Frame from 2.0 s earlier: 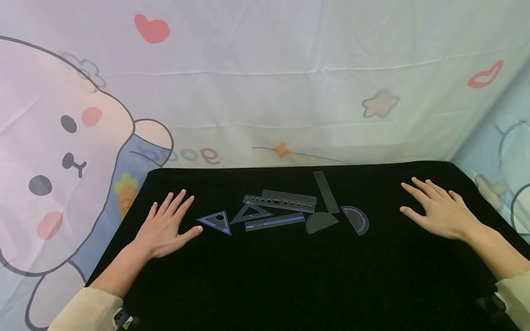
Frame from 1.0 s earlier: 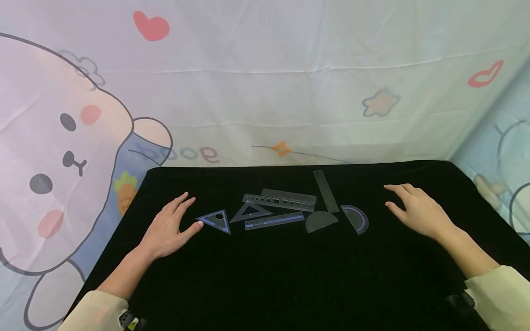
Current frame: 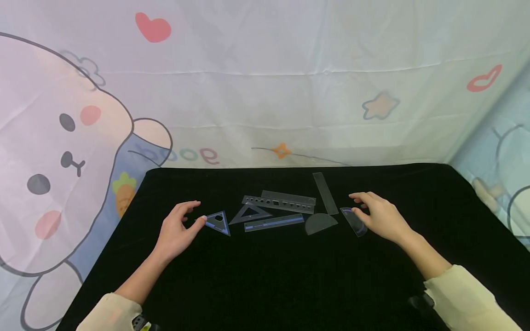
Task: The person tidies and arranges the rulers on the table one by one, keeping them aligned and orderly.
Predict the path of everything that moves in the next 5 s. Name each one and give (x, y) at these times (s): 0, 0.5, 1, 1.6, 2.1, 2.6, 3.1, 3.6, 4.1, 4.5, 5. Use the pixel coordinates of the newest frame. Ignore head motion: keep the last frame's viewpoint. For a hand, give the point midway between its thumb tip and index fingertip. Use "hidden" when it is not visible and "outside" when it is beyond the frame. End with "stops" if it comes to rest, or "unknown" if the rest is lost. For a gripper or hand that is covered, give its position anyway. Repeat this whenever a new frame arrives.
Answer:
left hand: (205, 207) (212, 207) (223, 211) (236, 213) (244, 216) (246, 217) (245, 215) (245, 215) stops
right hand: (345, 201) (332, 201) (318, 203) (304, 207) (297, 209) (294, 209) (292, 208) (291, 209) (292, 205) (294, 202) (295, 201)

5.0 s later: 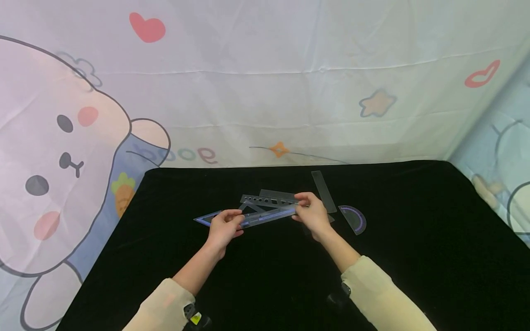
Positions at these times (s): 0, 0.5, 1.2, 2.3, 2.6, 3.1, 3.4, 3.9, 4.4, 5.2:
clear ruler with blue stripe: (270, 216) (272, 223) (272, 235) (250, 246) (243, 251) (227, 261) (217, 266) (201, 273) (189, 275) (171, 279)
left hand: (241, 210) (251, 220) (262, 233) (246, 245) (239, 251) (225, 260) (216, 264) (200, 270) (189, 273) (173, 278)
right hand: (293, 200) (294, 200) (286, 203) (261, 213) (255, 217) (240, 224) (230, 228) (215, 234) (203, 236) (188, 238)

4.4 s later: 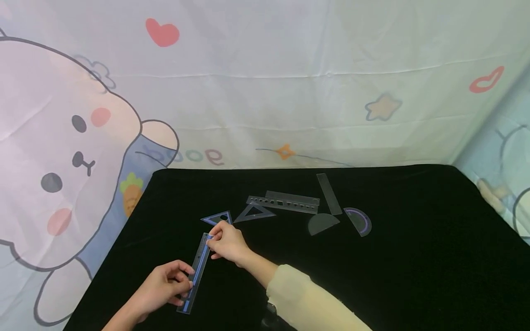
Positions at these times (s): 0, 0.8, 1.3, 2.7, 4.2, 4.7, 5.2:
clear ruler with blue stripe: (196, 273) (179, 277) (176, 279) (172, 284) stops
left hand: (197, 270) (181, 275) (177, 279) (170, 282) (172, 281) (177, 264) (186, 237)
right hand: (211, 235) (196, 237) (193, 238) (190, 247) (192, 248) (196, 245) (208, 241)

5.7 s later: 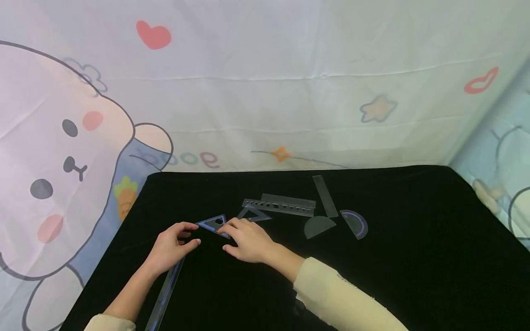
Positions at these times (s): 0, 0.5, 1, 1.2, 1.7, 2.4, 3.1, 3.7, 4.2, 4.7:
left hand: (201, 230) (216, 220) (225, 209) (226, 205) (231, 199) (240, 195) (245, 195) (245, 195) (245, 194) (243, 191)
right hand: (222, 234) (245, 220) (266, 208) (275, 206) (293, 200) (306, 198) (309, 199) (312, 197) (311, 196) (308, 194)

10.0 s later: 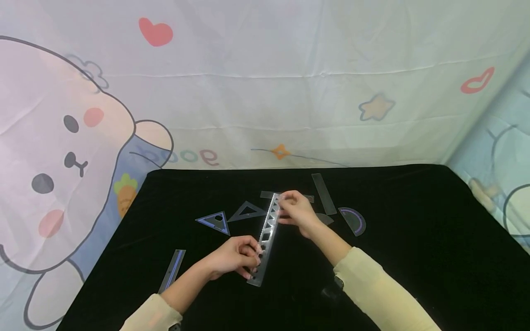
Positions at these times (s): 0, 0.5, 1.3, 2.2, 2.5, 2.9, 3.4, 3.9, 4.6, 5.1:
clear stencil ruler with shape cutouts: (266, 239) (255, 246) (234, 256) (210, 267) (204, 271) (198, 274) (192, 276) (187, 279) stops
left hand: (258, 251) (248, 260) (229, 266) (206, 275) (201, 279) (195, 283) (188, 286) (182, 289) stops
right hand: (277, 197) (267, 203) (249, 212) (228, 220) (222, 223) (217, 227) (211, 229) (206, 229) (205, 233) (205, 233)

